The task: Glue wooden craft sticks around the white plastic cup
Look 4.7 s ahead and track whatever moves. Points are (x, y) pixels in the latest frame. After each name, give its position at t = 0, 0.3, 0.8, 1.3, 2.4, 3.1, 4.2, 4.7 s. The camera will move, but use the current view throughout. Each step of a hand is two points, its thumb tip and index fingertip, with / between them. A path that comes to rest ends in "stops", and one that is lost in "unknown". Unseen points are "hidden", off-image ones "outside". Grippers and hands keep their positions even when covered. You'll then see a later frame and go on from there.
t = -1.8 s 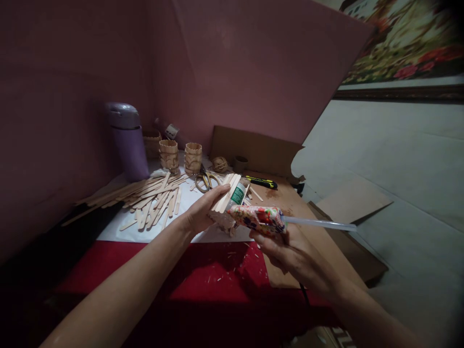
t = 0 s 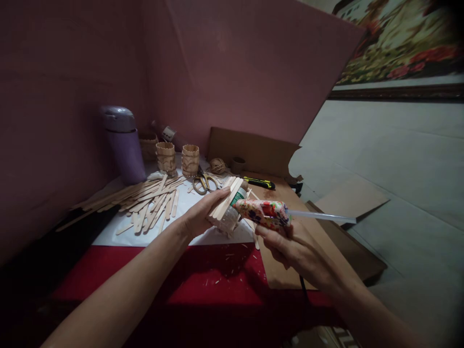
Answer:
plastic cup covered with craft sticks: (228, 207) (229, 207) (229, 207) (229, 208) (232, 208) (233, 208) (227, 202) (209, 183)
floral hot glue gun: (267, 214) (268, 213) (270, 212) (272, 208) (278, 204) (281, 203) hidden (290, 219)
left hand: (233, 190)/(241, 200) (234, 191)/(241, 200) (235, 192)/(242, 200) (235, 192)/(243, 201) (239, 193)/(243, 202) (239, 195)/(245, 201) (229, 189)/(235, 194) (205, 169)/(213, 170)
right hand: (254, 225)/(266, 244) (255, 227)/(266, 244) (257, 223)/(269, 244) (260, 220)/(274, 238) (265, 214)/(280, 241) (267, 214)/(279, 237) unknown

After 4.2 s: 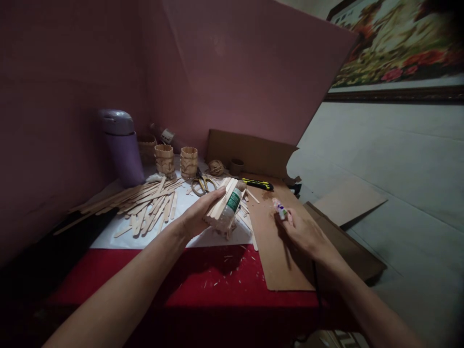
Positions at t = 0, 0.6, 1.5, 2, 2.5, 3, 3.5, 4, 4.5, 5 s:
plastic cup covered with craft sticks: (225, 204) (207, 185) (219, 199) (225, 207) (227, 208) (228, 208) (228, 208) (230, 207) (228, 207) (218, 196)
short wooden craft stick: hidden hidden (244, 191) (234, 207) (233, 207) (234, 208) (234, 209) (234, 210) (232, 208) (222, 195)
left hand: (227, 190)/(233, 196) (204, 171)/(211, 172) unknown

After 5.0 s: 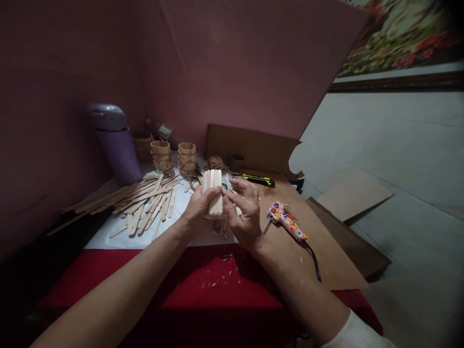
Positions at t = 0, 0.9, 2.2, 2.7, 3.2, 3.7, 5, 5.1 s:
plastic cup covered with craft sticks: (216, 193) (214, 194) (205, 187) (201, 185) (199, 186) (201, 188) (218, 199) (218, 200)
left hand: (223, 187)/(218, 187) (219, 186)/(221, 185) (218, 199)/(202, 175) (206, 199)/(198, 172) (205, 197)/(200, 172) (213, 186)/(205, 178) (232, 194)/(223, 184) (233, 195)/(225, 184)
right hand: (227, 198)/(217, 189) (216, 204)/(215, 189) (236, 187)/(232, 184) (235, 186)/(230, 184) (233, 187)/(230, 187) (226, 195)/(224, 188) (236, 201)/(226, 183) (236, 201)/(226, 182)

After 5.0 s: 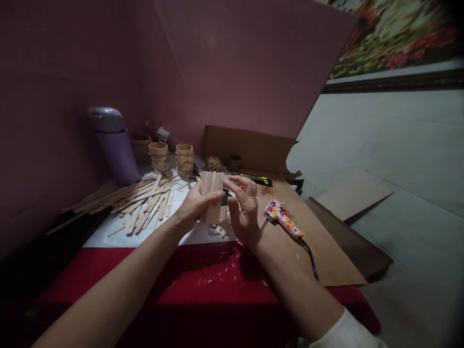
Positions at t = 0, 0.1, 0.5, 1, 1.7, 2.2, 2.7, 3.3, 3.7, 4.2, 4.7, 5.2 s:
plastic cup covered with craft sticks: (213, 197) (214, 198) (206, 189) (203, 188) (203, 186) (207, 187) (210, 189) (215, 195) (222, 204) (221, 209) stops
floral hot glue gun: (281, 217) (281, 217) (281, 217) (281, 217) (281, 217) (279, 214) (277, 212) (300, 209) (255, 221) (249, 221) stops
left hand: (227, 192)/(220, 183) (228, 193)/(221, 183) (215, 183)/(214, 179) (212, 183)/(209, 180) (209, 183)/(208, 179) (202, 188)/(211, 180) (208, 190)/(210, 183) (214, 186)/(223, 188) (224, 194)/(228, 200) (228, 199)/(233, 211) stops
right hand: (230, 199)/(221, 181) (230, 199)/(221, 180) (223, 199)/(214, 190) (217, 203)/(210, 195) (214, 207)/(207, 197) (274, 206)/(273, 201) (277, 216)/(274, 210) (295, 222)/(285, 228) (249, 239)/(266, 253) (241, 233)/(263, 252) stops

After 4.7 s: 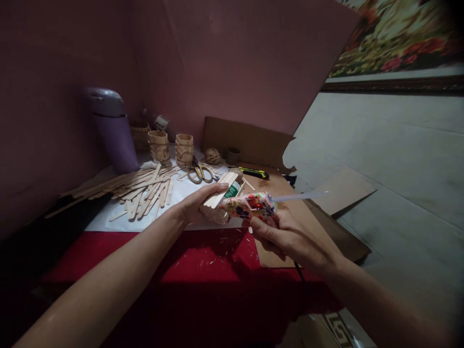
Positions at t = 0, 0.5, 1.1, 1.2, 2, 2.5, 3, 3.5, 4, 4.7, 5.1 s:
floral hot glue gun: (252, 205) (252, 206) (252, 205) (252, 205) (252, 204) (255, 202) (256, 201) (259, 199) (262, 196) (265, 193) (266, 192)
right hand: (247, 216)/(265, 236) (245, 218)/(264, 236) (245, 219)/(265, 235) (245, 218)/(265, 234) (246, 218)/(264, 233) (249, 214)/(266, 232) (251, 212)/(263, 230) (254, 209)/(262, 227) (256, 206)/(267, 228) (259, 202)/(263, 222) (262, 201)/(263, 219)

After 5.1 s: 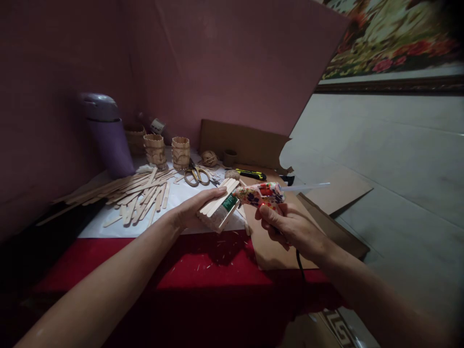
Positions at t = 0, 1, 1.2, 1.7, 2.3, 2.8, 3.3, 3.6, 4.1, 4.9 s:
plastic cup covered with craft sticks: (220, 204) (221, 204) (221, 204) (221, 205) (221, 205) (222, 204) (208, 183) (197, 174) (197, 176) (212, 190)
floral hot glue gun: (262, 194) (265, 193) (266, 193) (268, 191) (268, 190) (279, 186) (280, 196) (281, 202) (282, 208) (282, 208)
left hand: (229, 189)/(232, 201) (229, 191)/(231, 202) (229, 191)/(231, 202) (228, 191)/(231, 200) (229, 191)/(231, 201) (228, 191)/(231, 201) (210, 171)/(216, 177) (196, 160)/(202, 163) (197, 162)/(201, 166) (213, 178)/(222, 181)
right hand: (257, 203)/(259, 221) (260, 201)/(263, 221) (260, 202)/(264, 222) (261, 200)/(266, 221) (262, 198)/(264, 218) (281, 193)/(265, 207) unknown

